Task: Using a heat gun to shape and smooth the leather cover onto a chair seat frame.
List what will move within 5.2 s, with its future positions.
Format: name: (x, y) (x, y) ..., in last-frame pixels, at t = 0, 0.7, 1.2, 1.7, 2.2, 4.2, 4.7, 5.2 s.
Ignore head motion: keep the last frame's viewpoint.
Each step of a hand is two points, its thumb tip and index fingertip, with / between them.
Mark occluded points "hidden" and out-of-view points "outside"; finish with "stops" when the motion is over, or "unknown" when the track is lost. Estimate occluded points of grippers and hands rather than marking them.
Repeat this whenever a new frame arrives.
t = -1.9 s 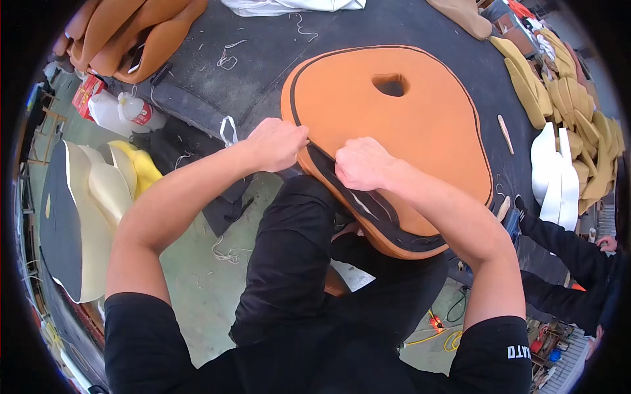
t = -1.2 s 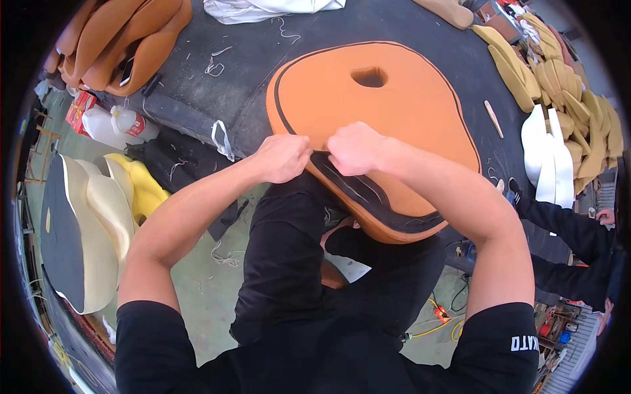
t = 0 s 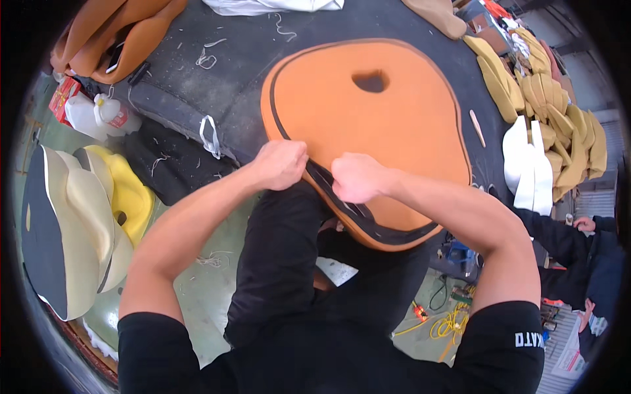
orange leather-covered seat cushion: (369, 133) (369, 132) (375, 130) (383, 141) (396, 141) (391, 139) stops
left hand: (307, 162)/(298, 166) (327, 170)/(315, 175) (347, 193)/(335, 197) (382, 218)/(366, 222) (331, 214)/(373, 200) (387, 241)/(411, 214) (393, 232)/(418, 211) (401, 232)/(424, 208)
right hand: (344, 186)/(348, 184) (374, 179)/(377, 176) (364, 198)/(364, 196) (413, 222)/(418, 218) (374, 209)/(381, 214) (433, 205)/(434, 209) (433, 197)/(432, 199) (433, 205)/(435, 204)

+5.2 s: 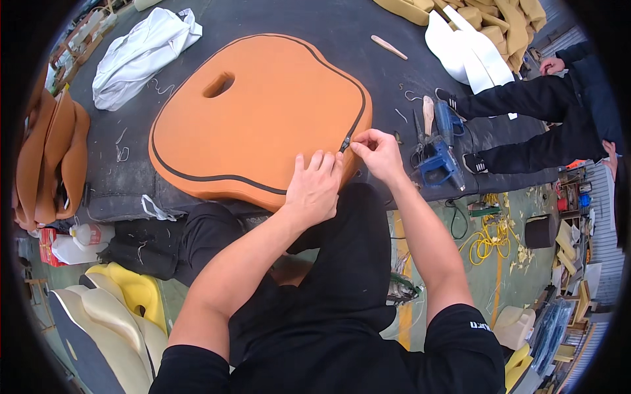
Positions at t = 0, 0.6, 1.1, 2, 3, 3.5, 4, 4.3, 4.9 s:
orange leather-covered seat cushion: (261, 117) (262, 117) (263, 117) (263, 116) (261, 126) (247, 103) (269, 89) (281, 112) (272, 118)
left hand: (331, 190)/(338, 154) (331, 195)/(337, 157) (331, 196)/(336, 162) (332, 193)/(337, 160) (153, 180)/(172, 174) (140, 138)/(157, 124) (148, 109)/(163, 100) (211, 182)/(212, 192) (225, 183)/(224, 196)
right hand: (353, 144)/(355, 143) (349, 142)/(351, 139) (342, 157)/(345, 155) (360, 134)/(364, 132) (328, 51)/(337, 53) (326, 3)/(329, 18) (406, 108)/(397, 109) (381, 159)/(383, 161) (305, 209)/(315, 165)

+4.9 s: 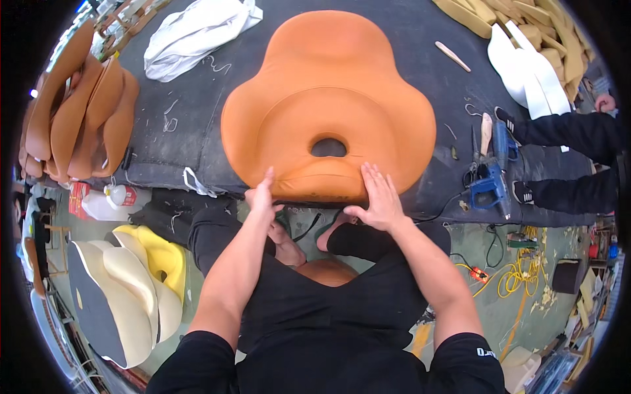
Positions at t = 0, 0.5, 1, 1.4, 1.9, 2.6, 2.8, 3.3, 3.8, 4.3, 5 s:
left hand: (272, 169)/(268, 182) (272, 171)/(270, 183) (274, 173)/(268, 182) (271, 166)/(265, 181) (269, 168)/(267, 182) (266, 172)/(240, 174) (280, 195)/(275, 158) (275, 207)/(273, 168) (247, 186)/(247, 187) (260, 178)/(267, 186) (268, 178)/(270, 184)
right hand: (350, 210)/(367, 166) (370, 204)/(372, 169) (372, 203)/(373, 172) (375, 201)/(373, 174) (371, 200)/(371, 172) (376, 208)/(377, 175) (371, 209)/(372, 169) (374, 202)/(376, 183) (472, 176)/(477, 188) (500, 192)/(497, 194) (495, 257)/(489, 200)

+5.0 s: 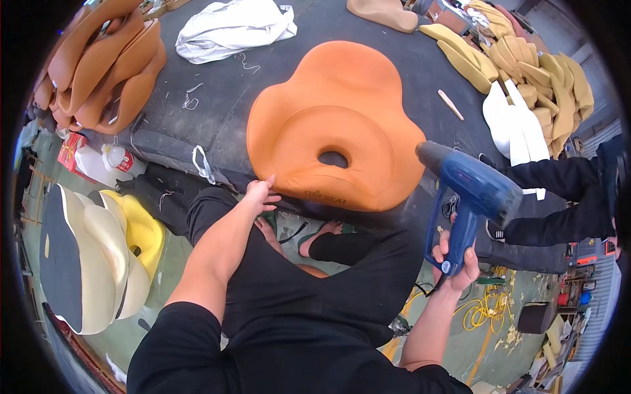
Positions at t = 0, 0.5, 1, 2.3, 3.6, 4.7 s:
orange leather-covered seat cushion: (337, 128) (355, 134) (369, 126) (369, 126) (358, 143) (360, 135)
blue heat gun: (467, 195) (420, 217) (426, 208) (413, 222) (470, 219) (418, 194)
left hand: (274, 175)/(272, 183) (310, 213)/(307, 220) (245, 350)/(290, 326) unknown
right hand: (472, 252)/(467, 212) (426, 275)/(410, 225) (433, 270)/(416, 218) (420, 279)/(402, 229) (478, 264)/(454, 225) (428, 225)/(411, 206)

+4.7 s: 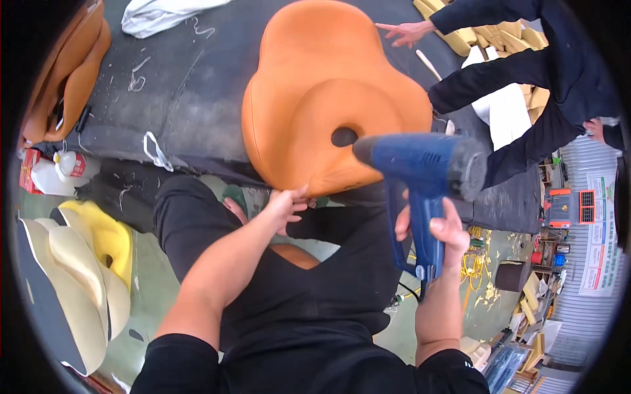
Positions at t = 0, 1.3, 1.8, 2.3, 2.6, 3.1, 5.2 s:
orange leather-covered seat cushion: (333, 98) (325, 102) (314, 114) (313, 107) (331, 93) stops
blue heat gun: (419, 179) (430, 145) (364, 113) (353, 106) (373, 117) (375, 129) (377, 119)
left hand: (306, 186)/(300, 188) (301, 174)/(300, 185) (309, 175)/(306, 185) (309, 178)/(306, 188) (312, 178)/(308, 187) (303, 182)/(301, 192) (306, 189)/(301, 198)
right hand: (439, 224)/(408, 192) (437, 174)/(430, 163) (380, 125)/(386, 122) (368, 138)/(373, 123) (382, 149)/(387, 135) (387, 163)/(392, 142) (386, 150)/(388, 141)

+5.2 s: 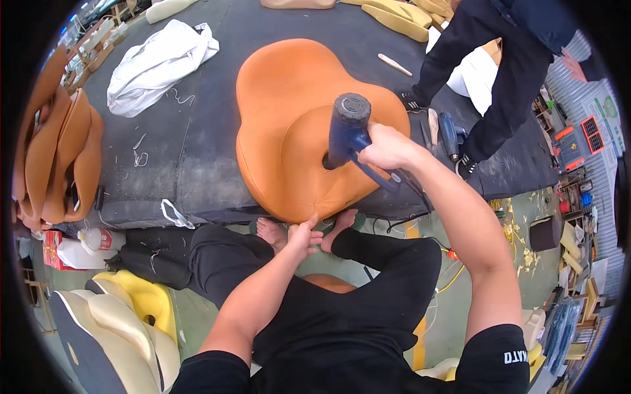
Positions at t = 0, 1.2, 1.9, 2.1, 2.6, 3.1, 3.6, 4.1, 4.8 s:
orange leather-covered seat cushion: (312, 126) (316, 137) (316, 137) (316, 137) (316, 137) (316, 137) (314, 141) (309, 142) (302, 146)
blue heat gun: (351, 135) (415, 122) (411, 146) (413, 155) (418, 159) (424, 144) (417, 152) (391, 119) (355, 130)
left hand: (315, 215)/(314, 224) (334, 209)/(328, 166) (300, 235)/(298, 195) (247, 285)/(238, 270) (285, 276)/(282, 262) (335, 204)/(326, 162) (323, 232)/(312, 189) (283, 211)/(264, 210) (333, 247)/(328, 253)
right hand: (367, 159)/(368, 150) (422, 153)/(424, 138) (419, 184)/(419, 159) (419, 191)/(418, 163) (422, 195)/(425, 180) (429, 177)/(431, 161) (423, 190)/(424, 167) (409, 158)/(409, 137) (375, 155)/(378, 144)

